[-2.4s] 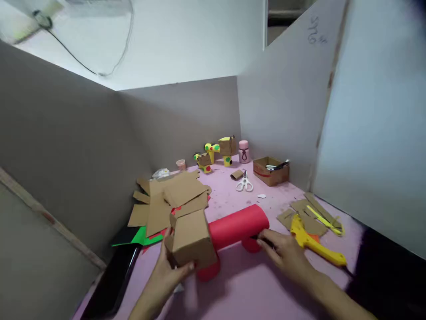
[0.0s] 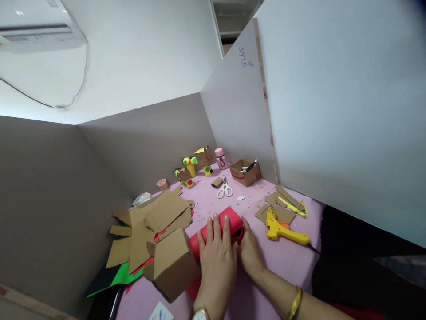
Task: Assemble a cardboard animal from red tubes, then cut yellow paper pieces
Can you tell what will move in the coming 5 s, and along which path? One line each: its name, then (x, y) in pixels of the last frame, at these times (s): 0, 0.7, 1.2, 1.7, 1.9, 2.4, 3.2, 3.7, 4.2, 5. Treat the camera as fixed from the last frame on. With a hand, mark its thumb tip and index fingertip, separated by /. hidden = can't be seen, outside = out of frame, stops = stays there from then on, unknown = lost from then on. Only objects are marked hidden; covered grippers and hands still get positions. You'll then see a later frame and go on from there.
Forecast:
yellow hot glue gun: (281, 231) (281, 231) (279, 227) (277, 228) (277, 227) (277, 234) (261, 272) (263, 274) (268, 273) (255, 274)
left hand: (227, 242)/(225, 220) (224, 247)/(227, 222) (228, 241)/(228, 221) (231, 236)/(228, 221) (228, 236)/(227, 220) (223, 237)/(226, 217) (218, 238)/(223, 216) (226, 238)/(225, 218) (229, 236)/(226, 218) (215, 238)/(222, 216)
right hand: (236, 236)/(238, 217) (245, 250)/(248, 223) (281, 232)/(276, 219) (283, 235)/(281, 222) (284, 234)/(281, 225) (285, 242)/(281, 227) (279, 284)/(262, 262) (281, 290)/(262, 267) (284, 287)/(267, 265) (271, 287)/(257, 268)

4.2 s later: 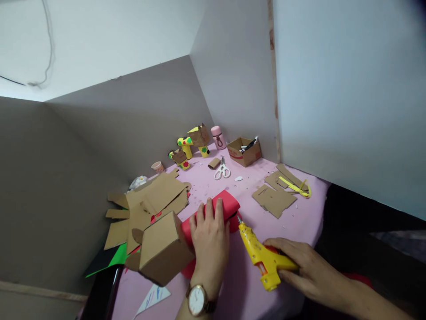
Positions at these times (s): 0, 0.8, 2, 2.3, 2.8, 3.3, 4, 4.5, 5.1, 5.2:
yellow hot glue gun: (263, 257) (250, 258) (249, 251) (252, 247) (256, 243) (257, 241) (259, 240) (267, 241) (265, 247) (266, 245)
left hand: (223, 221)/(220, 202) (208, 223)/(215, 200) (209, 223)/(215, 198) (208, 222)/(214, 199) (208, 221)/(214, 199) (207, 223)/(213, 200) (208, 223)/(215, 199) (217, 227)/(222, 203) (217, 221)/(217, 200) (217, 221)/(216, 201)
right hand: (279, 271)/(262, 250) (266, 272)/(252, 253) (263, 263)/(253, 244) (267, 259)/(255, 241) (272, 254)/(260, 236) (272, 251)/(260, 234) (274, 250)/(262, 234) (282, 251)/(269, 234) (280, 261)/(265, 241) (278, 259)/(264, 240)

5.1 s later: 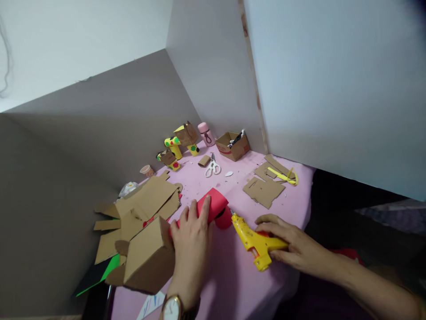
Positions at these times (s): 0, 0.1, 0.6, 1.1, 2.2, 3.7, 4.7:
yellow hot glue gun: (255, 241) (255, 238) (249, 234) (248, 233) (253, 237) (264, 211) (264, 211)
left hand: (207, 220)/(206, 200) (207, 220)/(206, 200) (207, 218)/(204, 199) (207, 218)/(204, 199) (209, 220)/(206, 200) (208, 225)/(211, 202) (206, 229)/(212, 205)
right hand: (271, 252)/(255, 235) (268, 250)/(254, 234) (260, 247)/(249, 231) (261, 245)/(249, 230) (268, 250)/(253, 233) (221, 200)/(226, 208) (223, 200)/(235, 214)

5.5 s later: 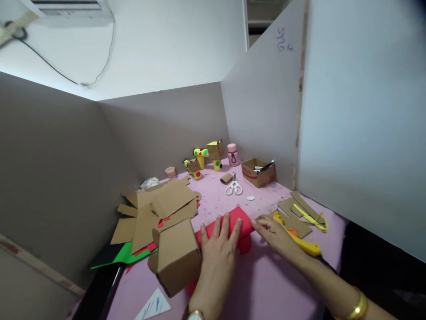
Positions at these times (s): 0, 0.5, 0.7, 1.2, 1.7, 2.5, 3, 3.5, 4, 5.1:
right hand: (252, 220)/(260, 237) (253, 219)/(250, 225) (259, 214)/(254, 218) (256, 217)/(252, 219) (257, 218)/(252, 219) (255, 219)/(251, 222) (255, 220)/(251, 223) (256, 219)/(251, 220) (255, 218)/(251, 219) (255, 217)/(250, 216)

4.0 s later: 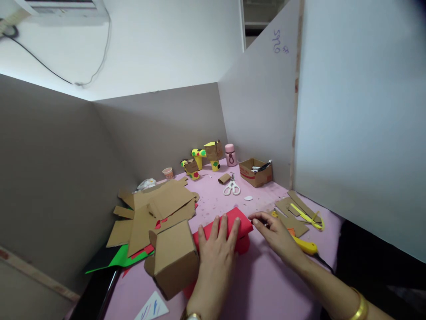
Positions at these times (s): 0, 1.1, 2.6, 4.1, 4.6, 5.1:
cardboard animal with red tube body and box head: (198, 240) (198, 240) (199, 239) (201, 247) (204, 249) (205, 245)
left hand: (229, 244)/(237, 221) (228, 243)/(237, 221) (225, 245)/(237, 221) (261, 285)/(265, 270) (186, 301)/(170, 288) (194, 286)/(190, 261)
right hand: (253, 219)/(249, 220) (253, 217)/(248, 217) (248, 220)/(253, 239) (247, 224)/(252, 238) (248, 227)/(254, 241) (248, 227)/(254, 241)

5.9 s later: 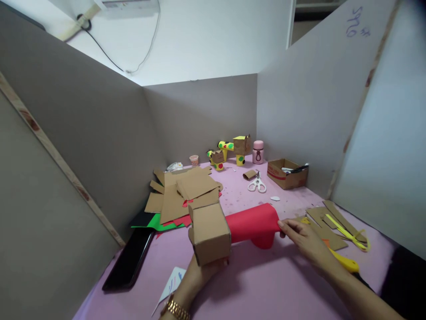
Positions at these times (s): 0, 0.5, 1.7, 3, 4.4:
cardboard animal with red tube body and box head: (232, 228) (232, 227) (231, 227) (229, 227) (226, 221)
left hand: (225, 261)/(225, 256) (225, 261)/(225, 257) (225, 259)/(225, 253) (224, 259)/(219, 251) (224, 242)/(215, 235)
right hand: (278, 220)/(283, 237) (278, 220)/(283, 236) (279, 220)/(284, 236) (292, 221)/(285, 220) (265, 238)/(262, 218)

